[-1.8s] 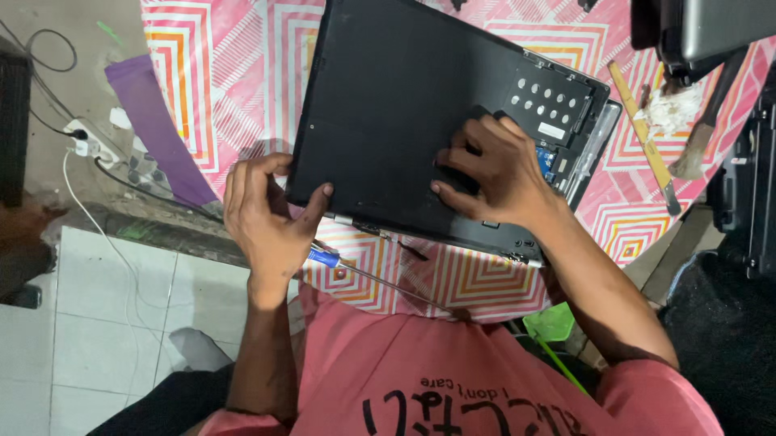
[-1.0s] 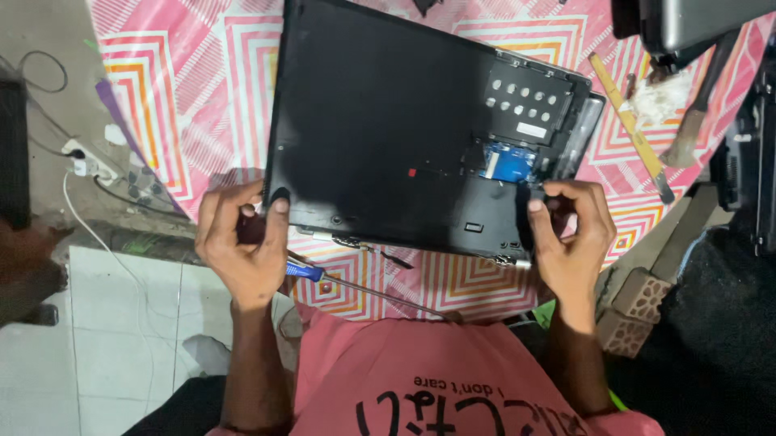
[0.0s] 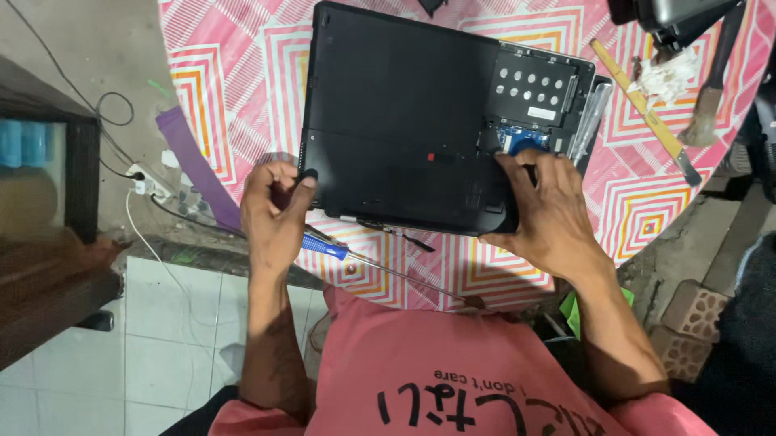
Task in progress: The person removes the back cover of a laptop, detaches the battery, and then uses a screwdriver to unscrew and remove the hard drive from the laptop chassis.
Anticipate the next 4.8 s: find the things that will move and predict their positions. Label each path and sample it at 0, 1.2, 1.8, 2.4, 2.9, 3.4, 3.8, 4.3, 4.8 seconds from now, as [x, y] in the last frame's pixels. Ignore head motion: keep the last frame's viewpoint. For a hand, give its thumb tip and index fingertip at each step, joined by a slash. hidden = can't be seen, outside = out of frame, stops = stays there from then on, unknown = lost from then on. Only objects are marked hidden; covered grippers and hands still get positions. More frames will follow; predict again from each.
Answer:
left hand: [310, 182]/[295, 176] [307, 163]/[299, 165] [288, 152]/[296, 174] [306, 162]/[296, 170] [304, 143]/[299, 142] [306, 147]/[301, 141] [305, 154]/[304, 141] [345, 157]/[335, 136] [511, 254]/[573, 185]
right hand: [488, 244]/[501, 158] [491, 242]/[497, 170] [496, 240]/[497, 173] [487, 241]/[494, 181] [459, 216]/[452, 171] [466, 215]/[456, 162] [460, 210]/[450, 160] [576, 216]/[583, 197] [567, 231]/[568, 213]

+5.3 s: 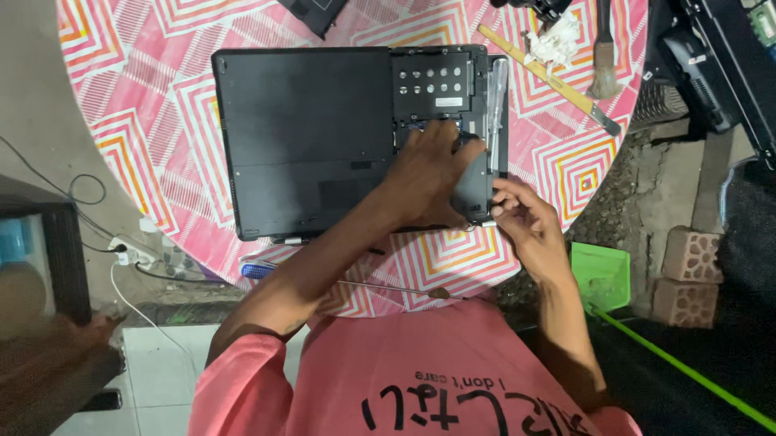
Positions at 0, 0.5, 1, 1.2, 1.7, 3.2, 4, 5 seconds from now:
left hand: [458, 224]/[482, 146] [494, 189]/[473, 151] [452, 174]/[449, 150] [332, 152]/[326, 132] [358, 193]/[346, 162] [244, 180]/[214, 164] [253, 180]/[228, 167] [242, 185]/[231, 172]
right hand: [495, 212]/[493, 184] [491, 219]/[495, 186] [485, 207]/[488, 186] [483, 206]/[487, 182] [487, 203]/[487, 187] [345, 177]/[352, 165] [358, 181]/[362, 168] [486, 182]/[499, 163]

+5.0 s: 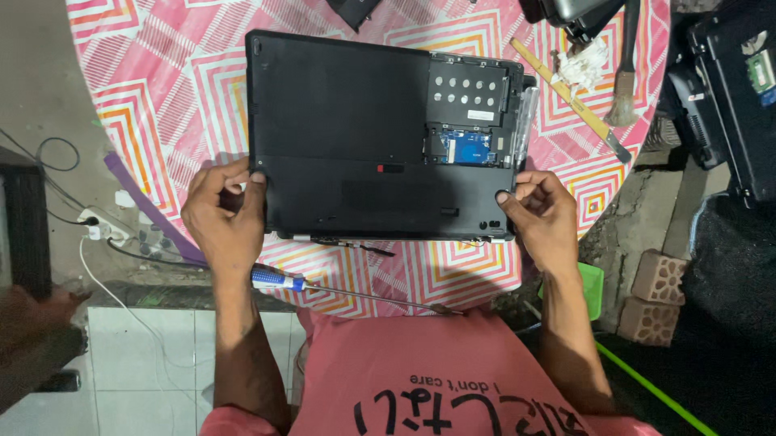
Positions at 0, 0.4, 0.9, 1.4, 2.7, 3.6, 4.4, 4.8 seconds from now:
clear-handled screwdriver: [519, 145] [519, 145] [519, 145] [519, 145] [524, 144] [548, 142] stops
left hand: [259, 177]/[249, 163] [252, 176]/[251, 172] [240, 168]/[236, 188] [250, 160]/[243, 184] [270, 166]/[237, 181] [272, 166]/[247, 182] stops
right hand: [502, 196]/[517, 179] [503, 195]/[519, 179] [500, 191]/[515, 178] [502, 192]/[516, 179] [499, 197]/[514, 177] [406, 193]/[403, 166] [409, 212]/[403, 165] [397, 218]/[387, 184]

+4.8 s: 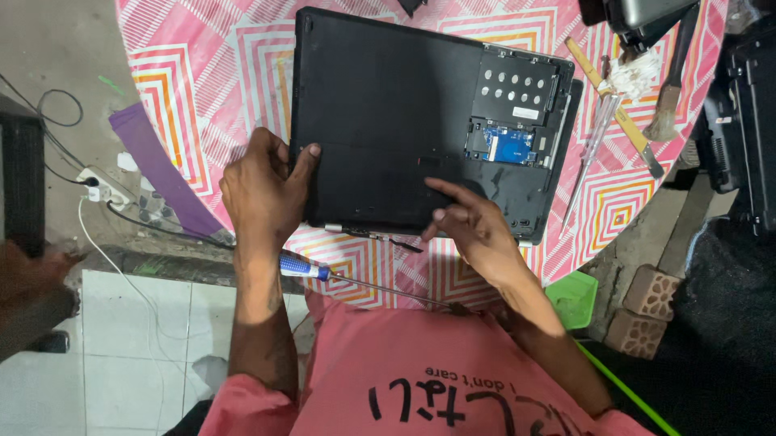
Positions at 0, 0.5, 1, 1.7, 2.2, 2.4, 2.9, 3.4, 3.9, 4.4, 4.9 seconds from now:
black laptop base: [430, 128] [428, 134] [428, 132] [431, 132] [435, 133] [436, 133] [429, 136] [427, 134] [435, 139] [443, 130] [463, 115]
left hand: [314, 148]/[283, 164] [313, 149]/[284, 163] [329, 174]/[283, 167] [324, 176]/[287, 171] [326, 176]/[287, 170] [328, 176]/[288, 169] [322, 185]/[284, 176] [315, 181]/[287, 174] [325, 101]/[292, 63] [320, 77]/[302, 74] [302, 62]/[270, 83]
right hand: [434, 217]/[426, 181] [516, 196]/[528, 175] [509, 233]/[553, 199] [509, 214]/[542, 190] [425, 203]/[446, 167] [420, 201]/[442, 168] [501, 226]/[534, 195] [513, 243]/[546, 220] [556, 164]/[576, 136] [583, 149]/[604, 123] [628, 151]/[664, 118]

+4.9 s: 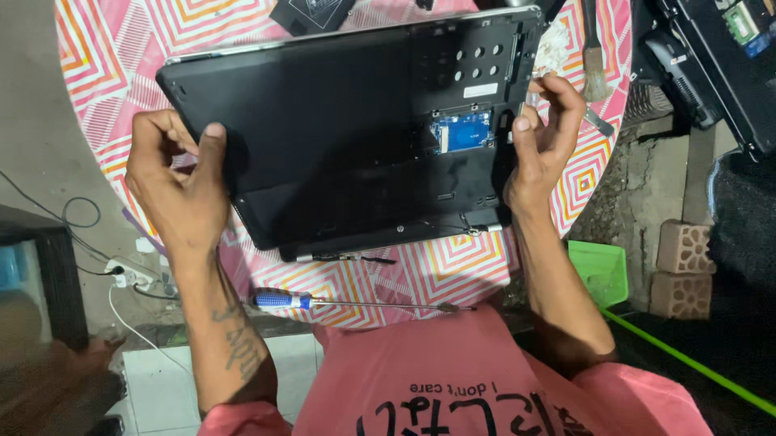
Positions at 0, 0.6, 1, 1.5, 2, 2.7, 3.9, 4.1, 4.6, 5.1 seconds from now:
black laptop base: [360, 131] [388, 153] [401, 195] [419, 240] [410, 253] [421, 261] [417, 190] [412, 167] [403, 156] [408, 126]
flat black laptop battery: [297, 116] [312, 185] [328, 237] [346, 312] [349, 325] [356, 339] [341, 271] [337, 275] [274, 326] [127, 160]
left hand: [210, 125]/[186, 149] [205, 206]/[166, 188] [224, 270]/[181, 255] [256, 341]/[213, 318] [252, 359]/[221, 334] [259, 370]/[225, 344] [226, 337]/[230, 295] [219, 344]/[232, 289] [109, 431]/[152, 340] outside
right hand: [522, 121]/[550, 82] [602, 152]/[613, 95] [641, 171]/[607, 136] [615, 231]/[661, 238] [640, 291]/[604, 216] [647, 290]/[587, 252] [579, 181]/[578, 168] [583, 168]/[577, 175] [579, 139]/[575, 155] [571, 99]/[563, 128]

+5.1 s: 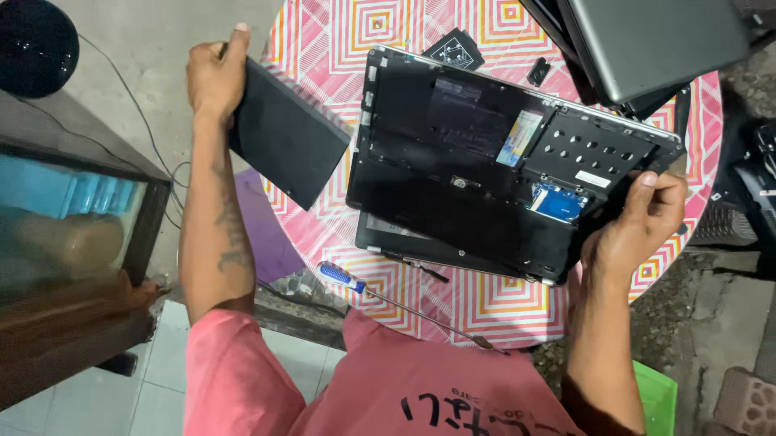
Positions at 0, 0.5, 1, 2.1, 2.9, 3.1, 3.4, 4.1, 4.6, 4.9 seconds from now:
black laptop base: [503, 163] [479, 171] [471, 175] [480, 172] [480, 172] [480, 172] [480, 172] [480, 172] [473, 170] [473, 173]
flat black laptop battery: [281, 131] [240, 149] [278, 162] [451, 307] [422, 268] [479, 212] [324, 117] [294, 88] [312, 98] [312, 98]
blue-handled screwdriver: [398, 309] [398, 309] [398, 309] [398, 309] [398, 309] [398, 309] [398, 309] [406, 301] [636, 257] [632, 244]
left hand: [241, 27]/[218, 71] [165, 37]/[204, 67] [188, 58]/[232, 76] [430, 211]/[446, 216] [372, 157]/[405, 161] [430, 206]/[444, 169] [293, 127]/[275, 102] [271, 87]/[251, 64] [378, 167]/[382, 152] [384, 165]/[380, 164]
right hand: [654, 175]/[640, 200] [581, 167]/[589, 167] [584, 162]/[594, 175] [469, 246]/[470, 232] [442, 297]/[436, 269] [496, 250]/[490, 231] [491, 257]/[490, 231] [440, 325]/[444, 322] [552, 313]/[569, 289] [609, 257]/[627, 241]

